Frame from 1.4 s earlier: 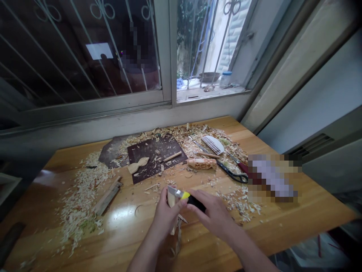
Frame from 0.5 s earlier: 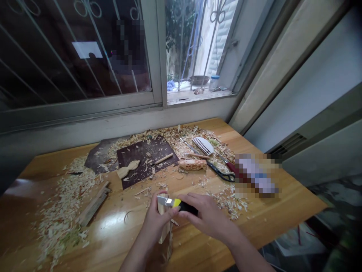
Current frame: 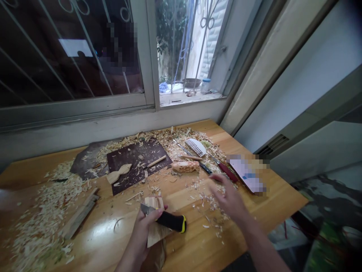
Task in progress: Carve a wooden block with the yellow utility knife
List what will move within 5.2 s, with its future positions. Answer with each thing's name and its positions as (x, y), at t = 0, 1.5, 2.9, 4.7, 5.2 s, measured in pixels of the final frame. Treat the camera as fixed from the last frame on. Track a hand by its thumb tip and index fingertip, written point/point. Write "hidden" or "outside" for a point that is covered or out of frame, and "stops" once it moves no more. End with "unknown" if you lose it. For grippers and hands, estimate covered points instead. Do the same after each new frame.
left hand: (161, 207)/(158, 198) (155, 208)/(149, 200) unknown
right hand: (212, 186)/(211, 176) (251, 179)/(257, 164) (245, 168)/(242, 152) (259, 181)/(252, 164) (194, 195)/(187, 181)

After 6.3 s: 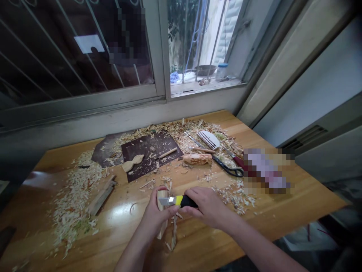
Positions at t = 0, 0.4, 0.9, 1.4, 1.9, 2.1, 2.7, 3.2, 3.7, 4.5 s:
yellow and black utility knife: (183, 201) (183, 199) (182, 193) (187, 200) (185, 197) (184, 193) (185, 197) (186, 190) (182, 197) (181, 196)
pale wooden carving block: (163, 211) (165, 209) (171, 208) (167, 207) (168, 204) (168, 203) (168, 204) (168, 205) (167, 208) (166, 211)
left hand: (178, 205)/(167, 190) (178, 203)/(169, 193) (183, 198)/(173, 192) (182, 205)/(171, 190) (179, 196)/(169, 188) (178, 192)/(170, 188) (180, 197)/(170, 188) (180, 193)/(170, 185) (179, 202)/(171, 189) (177, 199)/(170, 188)
right hand: (183, 208)/(188, 201) (182, 210)/(190, 201) (181, 198)/(188, 197) (187, 210)/(194, 201) (181, 206)/(191, 200) (182, 201)/(190, 198) (182, 208)/(192, 200) (183, 195)/(190, 195) (180, 207)/(188, 199) (178, 205)/(187, 200)

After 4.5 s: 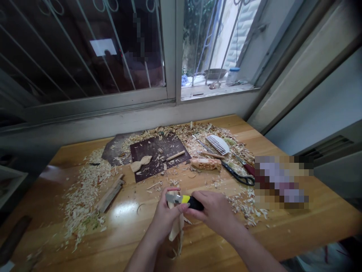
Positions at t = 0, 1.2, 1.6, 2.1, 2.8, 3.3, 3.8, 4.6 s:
yellow and black utility knife: (189, 201) (191, 203) (190, 206) (189, 204) (192, 209) (193, 207) (192, 199) (188, 206)
left hand: (187, 204)/(179, 191) (190, 206)/(176, 193) (191, 212)/(176, 193) (187, 208)/(174, 193) (190, 218)/(174, 190) (187, 211)/(175, 193) (183, 203)/(177, 190) (188, 211)/(175, 192)
right hand: (187, 210)/(195, 205) (188, 210)/(197, 205) (189, 214)/(197, 209) (186, 212)/(194, 210) (192, 217)/(199, 211) (189, 214)/(198, 211) (192, 205)/(195, 203) (185, 215)/(192, 210)

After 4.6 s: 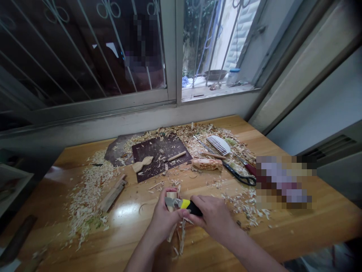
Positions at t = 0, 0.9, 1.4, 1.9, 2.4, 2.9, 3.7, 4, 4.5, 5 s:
yellow and black utility knife: (189, 206) (191, 205) (192, 203) (192, 205) (189, 210) (187, 205) (176, 200) (166, 207) (149, 214) (139, 222)
pale wooden carving block: (171, 212) (172, 212) (173, 211) (172, 211) (174, 215) (176, 216) (164, 215) (155, 218) (137, 226) (125, 238)
left hand: (189, 210)/(177, 192) (192, 213)/(177, 195) (192, 210)/(179, 195) (190, 211)/(177, 193) (186, 216)/(177, 190) (185, 210)/(177, 190) (171, 201)/(163, 190) (162, 217)/(155, 192) (143, 223)/(140, 201) (130, 237)/(128, 211)
right hand: (186, 215)/(194, 210) (188, 215)/(197, 209) (190, 212)/(198, 208) (190, 212)/(198, 208) (188, 222)/(190, 210) (184, 215)/(189, 208) (173, 207)/(178, 205) (163, 217)/(170, 212) (146, 223)/(155, 219) (135, 233)/(145, 225)

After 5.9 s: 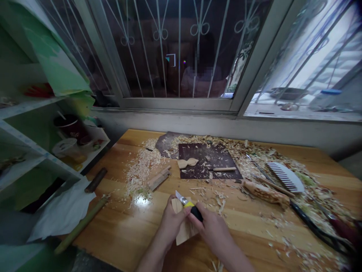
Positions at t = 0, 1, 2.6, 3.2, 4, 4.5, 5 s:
yellow and black utility knife: (192, 209) (204, 213) outside (228, 217) (214, 215) (207, 218) (207, 215)
pale wooden carving block: (183, 221) (189, 219) (196, 218) (189, 207) (192, 204) (197, 205) (196, 207)
left hand: (191, 207)/(182, 198) (196, 208)/(186, 197) (198, 209)/(196, 207) (185, 199)/(185, 191) (183, 195)/(188, 188) (207, 220)/(189, 187) (202, 210)/(191, 188)
right hand: (191, 213)/(194, 213) (203, 218)/(203, 215) outside (225, 223)/(224, 211) (212, 221)/(212, 215) (204, 225)/(207, 220) (203, 221)/(206, 216)

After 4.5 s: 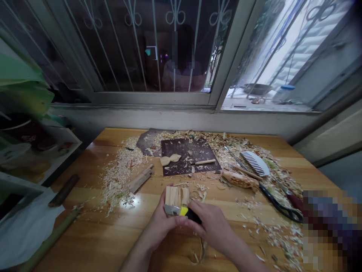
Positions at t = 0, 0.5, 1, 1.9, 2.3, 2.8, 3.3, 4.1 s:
yellow and black utility knife: (188, 213) (187, 210) (183, 211) (177, 211) (175, 210) (172, 207) (175, 206) (179, 209)
pale wooden carving block: (177, 202) (176, 204) (173, 203) (166, 206) (164, 204) (160, 204) (164, 206) (161, 203)
left hand: (186, 216)/(170, 184) (182, 207)/(172, 185) (177, 212)/(168, 186) (171, 212)/(163, 186) (168, 206)/(161, 186) (164, 201)/(158, 188) (167, 205)/(159, 187) (170, 211)/(158, 188)
right hand: (184, 221)/(188, 215) (183, 217)/(187, 210) (180, 220)/(187, 215) (173, 220)/(181, 215) (171, 216)/(177, 210) (169, 213)/(174, 211) (171, 213)/(177, 208) (178, 216)/(179, 209)

